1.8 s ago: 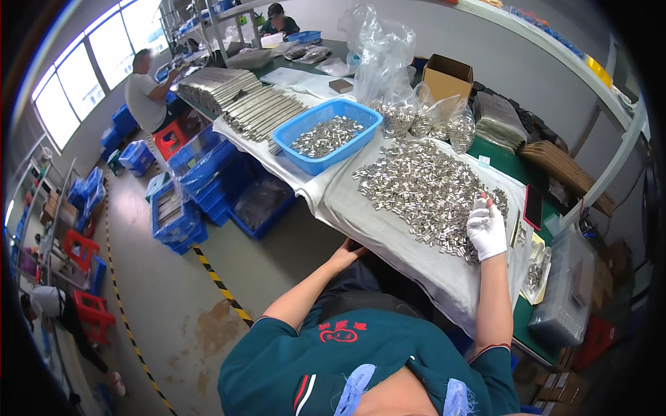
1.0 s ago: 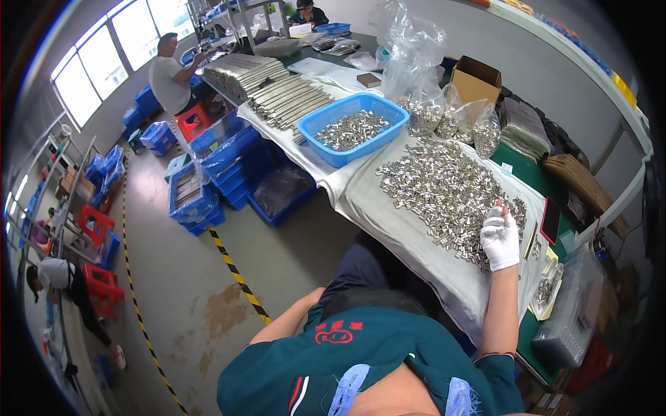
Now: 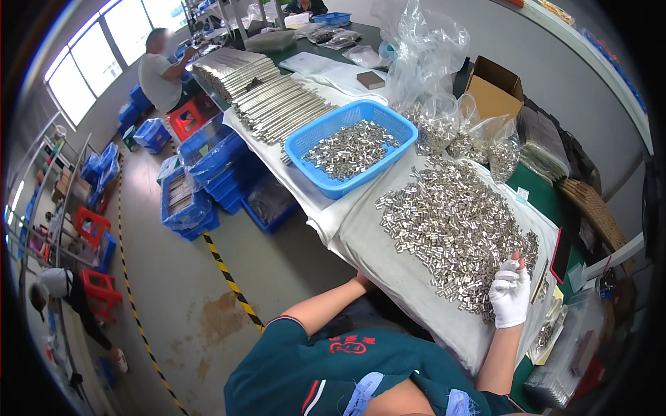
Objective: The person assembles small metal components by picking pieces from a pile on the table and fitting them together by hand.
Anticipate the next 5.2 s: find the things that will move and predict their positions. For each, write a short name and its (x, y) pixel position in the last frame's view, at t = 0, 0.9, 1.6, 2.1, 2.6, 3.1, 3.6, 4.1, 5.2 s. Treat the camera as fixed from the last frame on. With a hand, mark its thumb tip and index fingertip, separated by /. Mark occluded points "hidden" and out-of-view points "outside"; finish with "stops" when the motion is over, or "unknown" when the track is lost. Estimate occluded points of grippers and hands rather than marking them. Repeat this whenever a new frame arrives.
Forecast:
small silver metal clip: (519, 260) (516, 259) (515, 250) (511, 251) (509, 265) (498, 252) (497, 259) stops
left hand: (380, 267)/(388, 259) (386, 263)/(391, 253) (380, 307)/(391, 293) (477, 227)/(479, 209) (490, 254)/(491, 249) (494, 246)/(498, 243) (496, 257)/(502, 252) (494, 247)/(499, 246) (494, 252)/(497, 249)
right hand: (523, 261)/(519, 254) (520, 260)/(517, 253) (520, 251)/(513, 244) (515, 251)/(508, 246) (515, 264)/(506, 259) (505, 260)/(496, 255) stops

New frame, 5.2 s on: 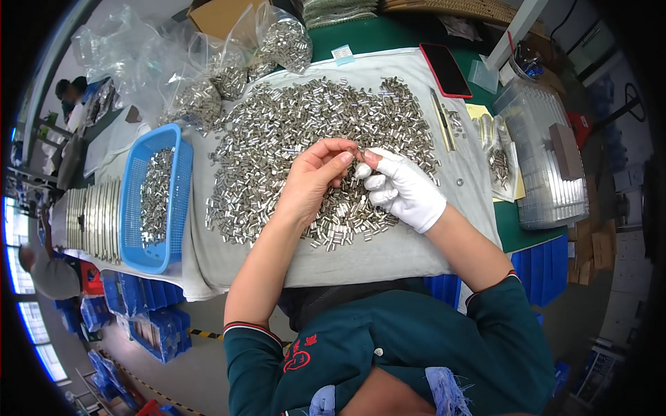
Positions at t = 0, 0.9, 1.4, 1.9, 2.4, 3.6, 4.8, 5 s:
small silver metal clip: (361, 154) (362, 161) (382, 150) (363, 156) stops
left hand: (349, 154)/(353, 143) (360, 171)/(355, 158) (349, 191)/(342, 175) (348, 162)/(348, 153) (353, 163)/(354, 151) (345, 151)/(346, 144) (355, 158)/(361, 152) (357, 160)/(355, 151)
right hand: (369, 154)/(359, 156) (368, 158)/(360, 170) (387, 144)/(372, 150) (374, 151)/(365, 156) (372, 153)/(364, 161) stops

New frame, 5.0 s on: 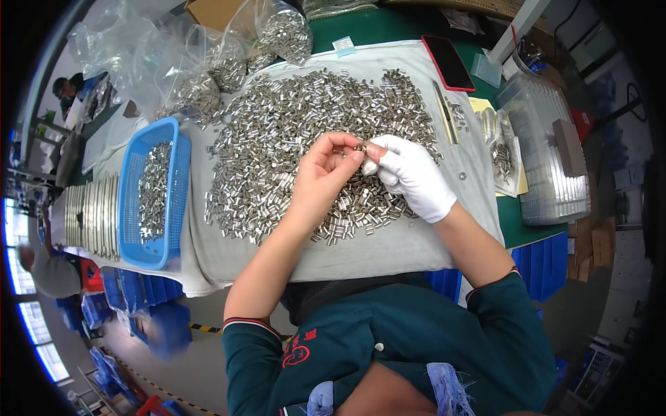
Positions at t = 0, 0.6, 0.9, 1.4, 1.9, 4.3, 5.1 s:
small silver metal clip: (363, 148) (376, 144) (383, 133) (376, 130) (395, 103) hidden hidden
left hand: (359, 153)/(357, 143) (345, 149)/(342, 132) (324, 239)/(326, 210) unknown
right hand: (373, 145)/(364, 155) (380, 136)/(372, 148) (384, 131)/(379, 138) (379, 128)/(372, 132) (399, 102)/(389, 101) (449, 237)/(454, 221) (449, 237)/(454, 229)

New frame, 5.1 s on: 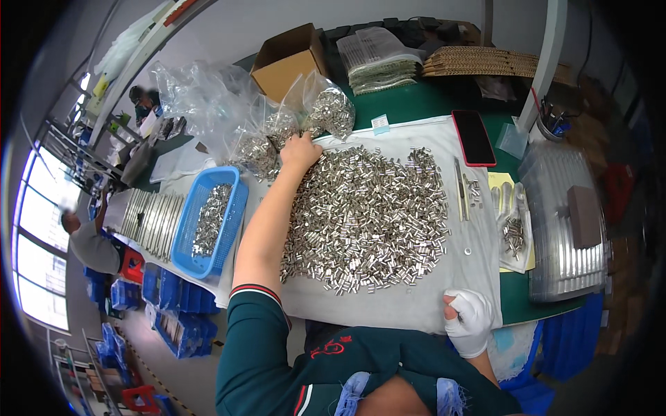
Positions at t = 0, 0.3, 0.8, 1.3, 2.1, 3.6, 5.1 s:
left hand: (314, 147)/(306, 141) (313, 167)/(308, 164) (345, 142)/(331, 144) (311, 136)/(306, 141) (329, 156)/(325, 158) (346, 159)/(338, 156) (344, 175)/(340, 165)

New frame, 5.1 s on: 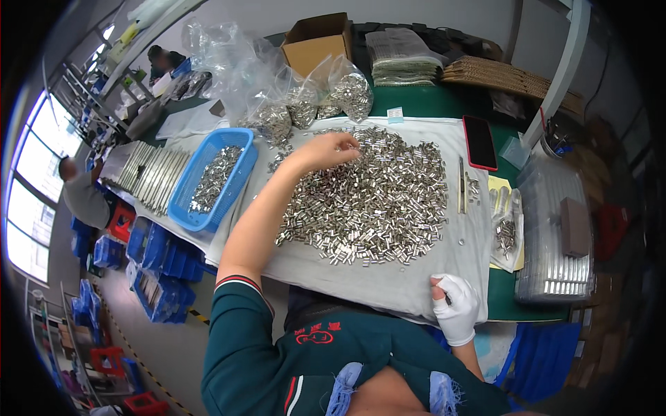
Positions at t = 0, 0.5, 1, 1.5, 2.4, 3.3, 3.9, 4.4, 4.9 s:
left hand: (352, 154)/(349, 145) (341, 126)/(330, 126) (350, 145)/(347, 146) (353, 128)/(364, 122) (356, 132)/(362, 134) (388, 152)/(384, 157) (363, 127)/(356, 125) (350, 139)/(347, 138) (311, 140)/(314, 139)

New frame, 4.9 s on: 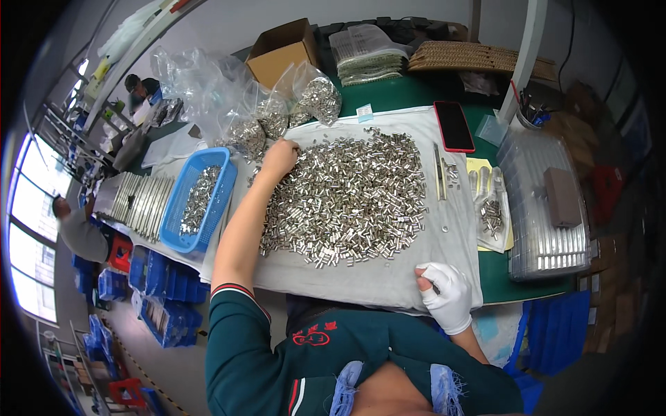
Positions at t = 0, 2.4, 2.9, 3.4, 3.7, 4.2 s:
right hand: (419, 279)/(424, 275) (385, 284)/(388, 247) (424, 334)/(420, 246) (357, 241)/(359, 235) (351, 234)/(355, 228) (290, 263)/(292, 260)

